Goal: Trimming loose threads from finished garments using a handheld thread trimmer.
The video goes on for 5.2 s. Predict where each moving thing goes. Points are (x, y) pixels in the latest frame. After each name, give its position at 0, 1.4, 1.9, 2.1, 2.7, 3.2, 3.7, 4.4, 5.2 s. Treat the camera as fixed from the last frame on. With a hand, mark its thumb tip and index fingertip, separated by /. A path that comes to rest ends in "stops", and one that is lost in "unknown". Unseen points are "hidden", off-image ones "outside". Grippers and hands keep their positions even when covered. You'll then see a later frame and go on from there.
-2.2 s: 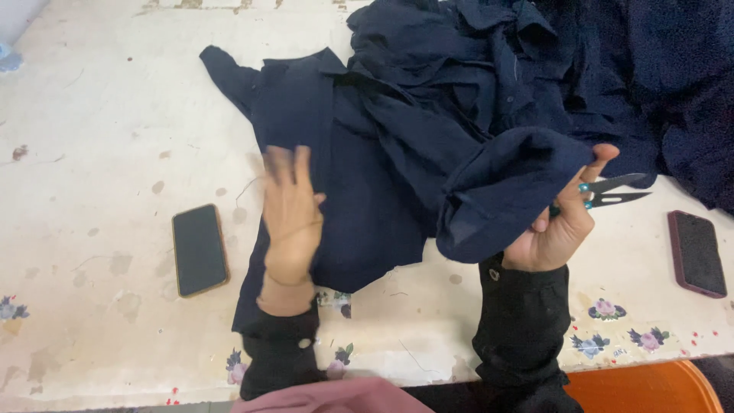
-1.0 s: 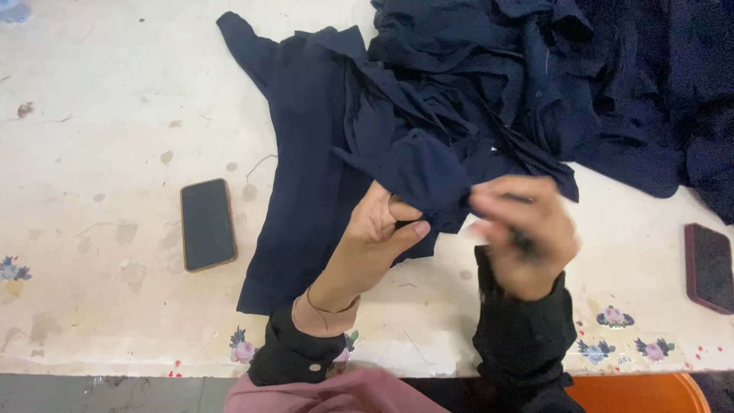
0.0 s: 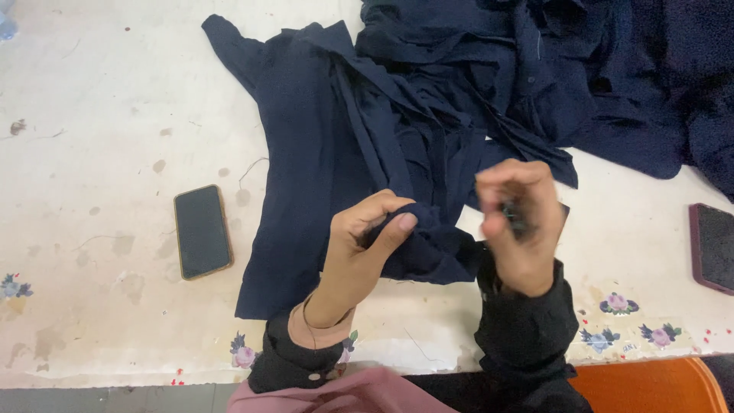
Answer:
navy blue button-up shirt: (384, 163) (393, 166) (393, 165) (392, 166) (382, 165) (367, 165) (367, 166) (379, 167) (399, 167)
black and teal thread trimmer: (515, 217) (508, 232) (514, 220) (510, 225) (486, 238) (462, 232) (444, 238) (448, 215) (558, 197)
left hand: (416, 214)/(429, 216) (403, 220)/(418, 226) (388, 211)/(395, 216) (449, 253)/(437, 213) (420, 227)/(416, 235) (409, 214)/(412, 226) (413, 211)/(413, 221) (317, 188)/(289, 169) (395, 252)/(406, 205)
right hand: (489, 222)/(486, 174) (476, 238)/(484, 196) (476, 209)/(465, 227) (471, 213)/(459, 230) (444, 231)/(437, 248) (449, 243)/(439, 218) (417, 243)/(411, 240) (399, 229)/(406, 210) (526, 176)/(512, 200)

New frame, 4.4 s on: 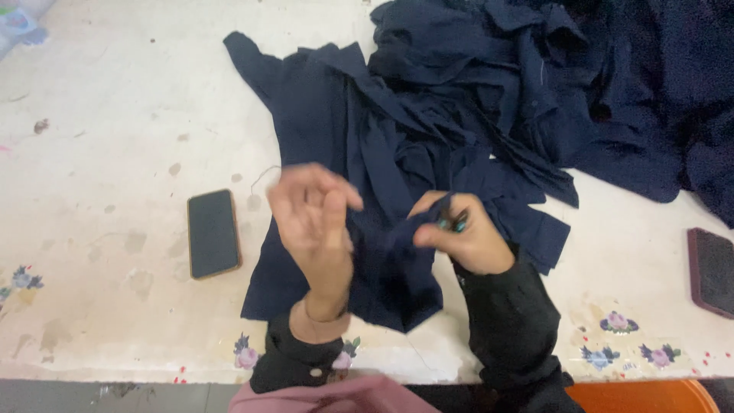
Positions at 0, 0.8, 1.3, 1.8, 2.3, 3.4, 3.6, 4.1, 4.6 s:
navy blue button-up shirt: (388, 174) (409, 173) (412, 176) (409, 167) (406, 171) (397, 170) (397, 172) (409, 175) (417, 178)
black and teal thread trimmer: (453, 221) (557, 205) (586, 209) (492, 212) (483, 248) (473, 226) (474, 233) (477, 230) (527, 203)
left hand: (333, 189)/(308, 170) (403, 252)/(414, 208) (402, 302)/(419, 194) (430, 211)/(419, 194) (397, 218)/(409, 229) (430, 233)/(435, 203) (434, 227)/(430, 220) (432, 211)/(419, 227) (437, 214)/(422, 204)
right hand: (405, 233)/(412, 216) (527, 184)/(514, 207) (502, 154)/(507, 145) (444, 186)/(456, 181) (430, 212)/(434, 214) (426, 235)/(426, 231) (428, 232)/(426, 223) (431, 221)/(433, 219) (484, 178)/(495, 173)

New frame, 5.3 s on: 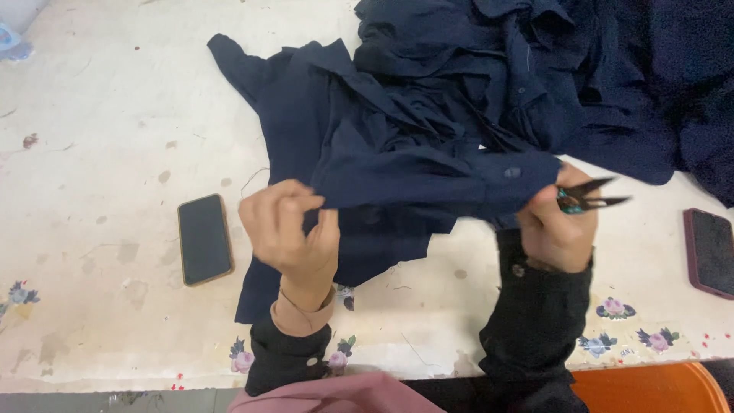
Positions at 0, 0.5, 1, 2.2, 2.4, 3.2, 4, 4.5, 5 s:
navy blue button-up shirt: (384, 174) (358, 174) (363, 177) (354, 199) (356, 238) (380, 204) (365, 177) (379, 187) (365, 183)
black and teal thread trimmer: (579, 200) (547, 211) (652, 188) hidden hidden (454, 214) (475, 199) (470, 213) (460, 226)
left hand: (303, 208)/(323, 206) (334, 196)/(347, 178) (323, 187)/(298, 181) (95, 363)/(126, 364) (141, 356)/(154, 367) (357, 216)/(274, 148) (386, 201)/(394, 206) (357, 189)/(347, 175) (376, 204)/(387, 195)
right hand: (545, 195)/(532, 202) (495, 203)/(496, 199) (611, 177)/(610, 163) unknown

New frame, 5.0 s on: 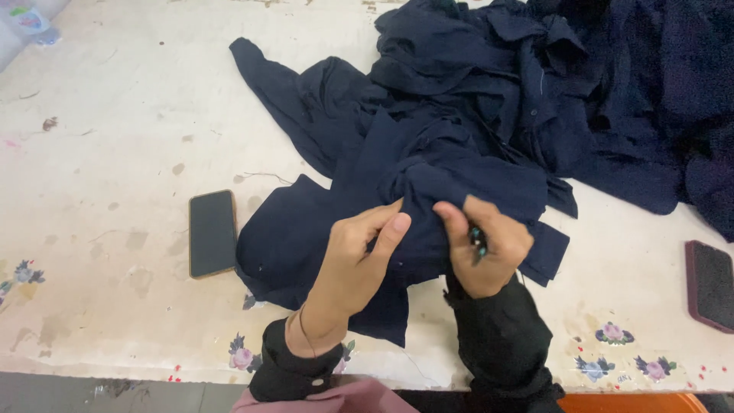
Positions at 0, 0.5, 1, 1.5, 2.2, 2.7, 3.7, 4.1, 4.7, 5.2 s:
black and teal thread trimmer: (477, 242) (541, 239) (540, 228) (498, 210) (481, 269) (504, 230) (467, 269) (510, 240) (467, 242) (465, 241)
left hand: (400, 213)/(409, 206) (394, 226)/(395, 181) (409, 231)/(416, 222) (427, 244)/(424, 238) (437, 244)/(437, 239) (431, 242)/(423, 242) (442, 252)/(438, 239) (433, 248)/(438, 243) (430, 243)/(438, 236) (428, 242)/(434, 234)
right hand: (441, 201)/(450, 201) (497, 223)/(483, 204) (516, 197)/(504, 232) (464, 181)/(468, 177) (455, 226)/(444, 231) (490, 259)/(493, 206) (440, 247)/(434, 236) (475, 235)/(467, 250) (439, 242)/(440, 224) (450, 236)/(445, 228)

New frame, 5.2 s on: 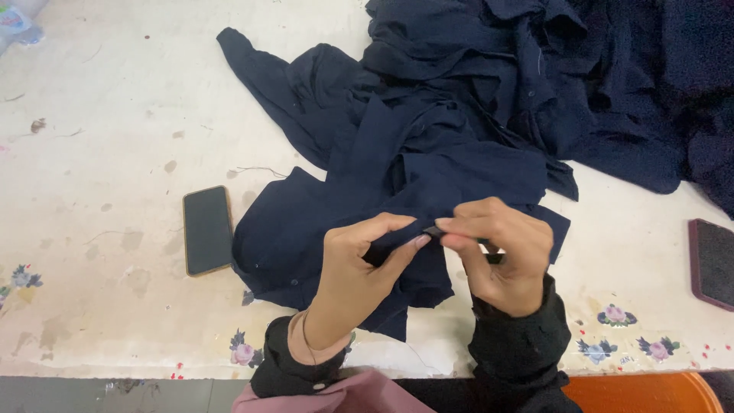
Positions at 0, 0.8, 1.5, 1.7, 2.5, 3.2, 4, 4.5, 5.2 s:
black and teal thread trimmer: (459, 235) (516, 234) (465, 235) (457, 232) (517, 249) (471, 232) (516, 194) (525, 240) (493, 223)
left hand: (421, 237)/(426, 229) (412, 234)/(405, 232) (394, 219)/(407, 233) (400, 220)/(412, 237) (392, 223)/(391, 230) (359, 220)/(357, 221) (403, 238)/(415, 239) (399, 239)/(414, 245) (429, 238)/(426, 227)
right hand: (442, 231)/(438, 222) (460, 205)/(474, 184) (433, 234)/(439, 208) (426, 228)/(434, 211) (493, 252)/(476, 268) (447, 237)/(450, 216) (493, 155)/(489, 145) (488, 222)/(471, 236) (440, 212)/(449, 161)

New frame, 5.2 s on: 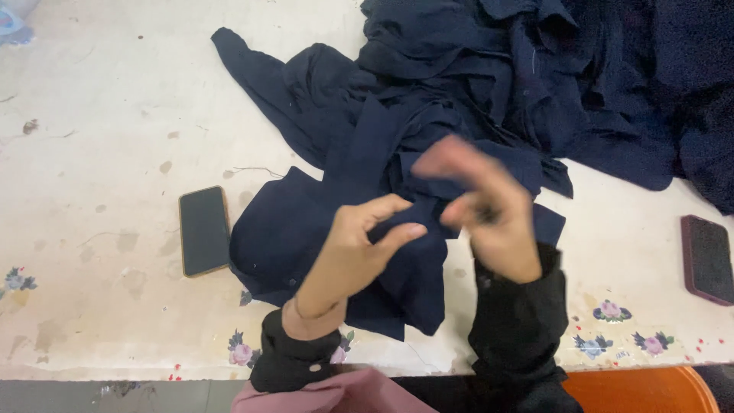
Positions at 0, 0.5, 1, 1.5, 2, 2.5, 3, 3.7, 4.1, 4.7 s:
navy blue button-up shirt: (384, 187) (393, 185) (398, 177) (400, 185) (399, 187) stops
black and teal thread trimmer: (485, 212) (518, 199) (477, 234) (521, 224) (452, 233) (455, 238) (474, 232) (496, 227) (471, 228) (489, 218)
left hand: (423, 228)/(421, 218) (428, 226)/(417, 235) (431, 221)/(428, 223) (415, 220)/(422, 246) (413, 225)/(412, 260) (400, 218)/(405, 252) (410, 221)/(415, 252) (404, 222)/(425, 236) (400, 233)/(406, 242) (398, 231)/(407, 242)
right hand: (434, 202)/(442, 153) (473, 178)/(473, 175) (414, 213)/(424, 203) (496, 217)/(468, 214) (438, 241)/(429, 218) (427, 240)/(433, 218) (457, 244)/(455, 202) (450, 221)/(449, 225) (452, 237)/(454, 206) (453, 235)/(472, 176)

